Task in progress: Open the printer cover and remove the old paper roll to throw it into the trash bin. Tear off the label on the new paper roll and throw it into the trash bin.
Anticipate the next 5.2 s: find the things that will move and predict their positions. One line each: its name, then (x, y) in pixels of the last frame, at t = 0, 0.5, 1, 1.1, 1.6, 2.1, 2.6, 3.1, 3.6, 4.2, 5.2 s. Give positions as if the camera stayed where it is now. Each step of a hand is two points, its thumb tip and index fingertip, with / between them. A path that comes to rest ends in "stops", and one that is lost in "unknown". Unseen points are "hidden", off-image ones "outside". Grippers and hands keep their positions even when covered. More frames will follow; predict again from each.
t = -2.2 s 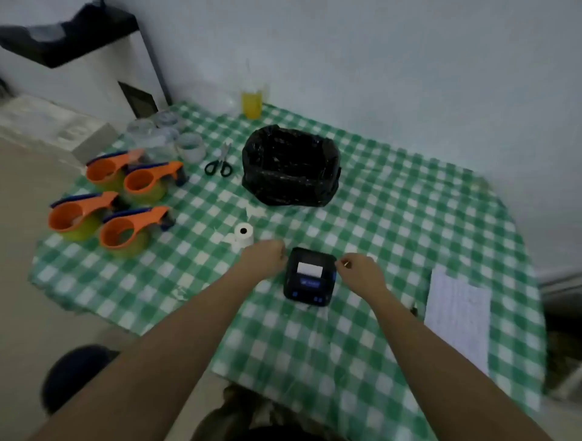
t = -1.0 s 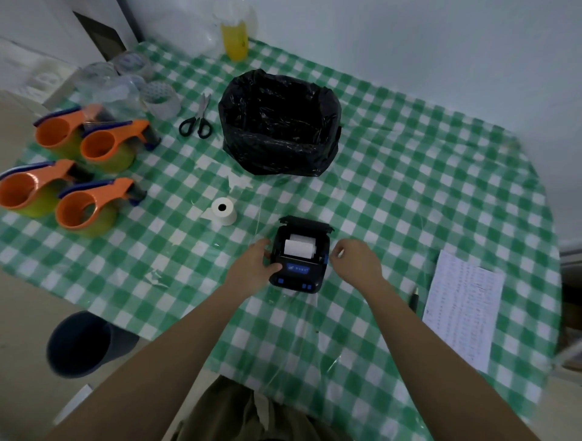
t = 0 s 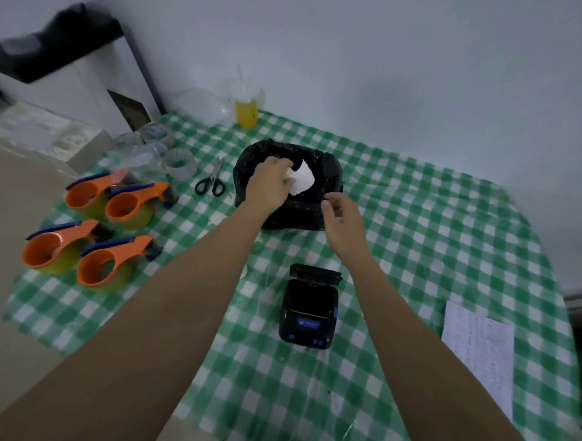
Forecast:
small white paper roll: (298, 177) (302, 191) stops
full white paper roll: (238, 263) (241, 259) (239, 261) (248, 259) (293, 270) (299, 272) (293, 268) (290, 275) (283, 276) (288, 275) (283, 271)
red-bordered white sticker label: hidden hidden hidden hidden (293, 261) (296, 270) (294, 273) (290, 281) (287, 283) (288, 277) (286, 267)
left hand: (292, 178)/(290, 169) (250, 256)/(241, 240) (246, 266)/(238, 247) (254, 265)/(247, 245) (289, 273)/(287, 244) (291, 273)/(294, 253) (292, 266)/(294, 251) (292, 271)/(292, 255) (285, 271)/(287, 260) (279, 263)/(288, 258) (279, 247)/(291, 251)
right hand: (326, 199)/(324, 194) (297, 257)/(291, 257) (292, 274)/(283, 275) (289, 270)/(282, 268) (295, 269)/(296, 258) (306, 273)/(302, 259) (301, 269)/(300, 259) (301, 273)/(298, 270) (295, 275)/(290, 272) (298, 268)/(292, 274) (299, 264)/(297, 266)

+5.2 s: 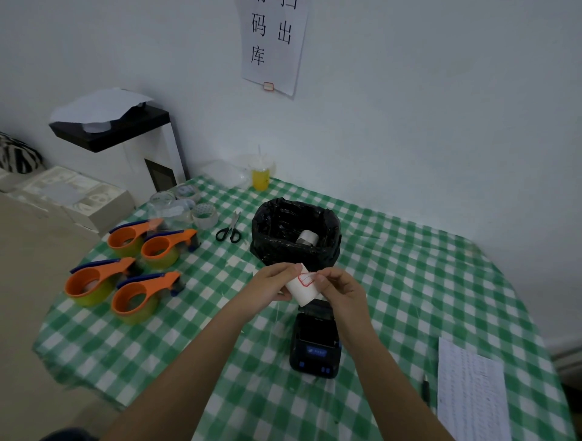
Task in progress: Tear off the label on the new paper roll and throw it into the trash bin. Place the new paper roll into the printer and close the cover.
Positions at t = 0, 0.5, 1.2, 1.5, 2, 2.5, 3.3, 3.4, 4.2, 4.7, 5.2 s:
full white paper roll: (303, 286) (285, 279) (289, 257) (301, 259) (318, 301) (315, 301) (315, 328) (314, 328) (317, 328) hidden hidden
red-bordered white sticker label: (306, 279) (317, 245) hidden hidden hidden hidden hidden hidden hidden hidden hidden
left hand: (300, 265)/(309, 269) (283, 259)/(287, 263) (286, 240)/(289, 246) (298, 243)/(301, 248) (318, 295)/(316, 281) (317, 308)/(316, 287) (310, 333)/(307, 325) (307, 333)/(305, 323) (309, 301)/(312, 296) (301, 330)/(306, 330) (302, 360)/(304, 335)
right hand: (316, 278)/(315, 276) (326, 251)/(323, 245) (318, 222)/(314, 221) (316, 241)/(313, 239) (320, 309)/(322, 293) (322, 307)/(322, 301) (323, 334)/(320, 333) (324, 334)/(320, 334) (324, 341)/(324, 343) (325, 344)/(325, 346) (325, 338)/(324, 340)

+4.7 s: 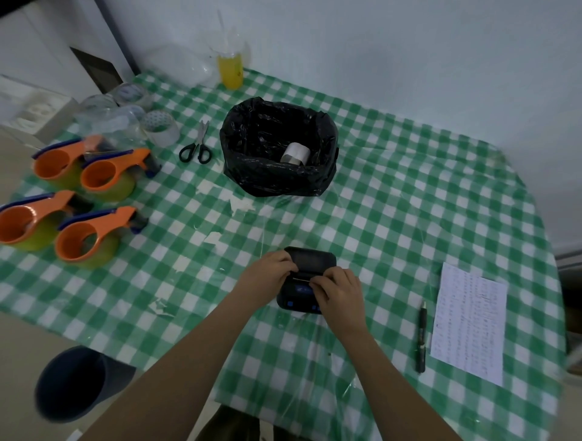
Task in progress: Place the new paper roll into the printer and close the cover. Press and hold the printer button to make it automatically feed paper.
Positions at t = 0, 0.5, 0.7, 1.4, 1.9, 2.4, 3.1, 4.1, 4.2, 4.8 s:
left hand: (288, 269)/(294, 267) (290, 299)/(292, 272) (294, 289)/(295, 265) (290, 305)/(282, 275) (291, 303)/(280, 278) (290, 302)/(282, 286) stops
right hand: (316, 283)/(316, 284) (315, 276)/(315, 277) (319, 281)/(314, 274) (330, 293)/(333, 275) stops

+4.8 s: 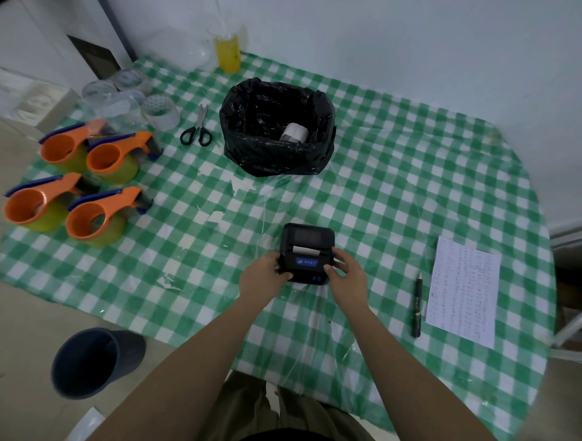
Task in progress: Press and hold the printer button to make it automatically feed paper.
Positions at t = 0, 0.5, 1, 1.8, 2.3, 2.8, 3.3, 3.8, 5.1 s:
right hand: (329, 266)/(334, 249) (329, 266)/(334, 249) (329, 266)/(334, 249) (321, 280)/(331, 258) stops

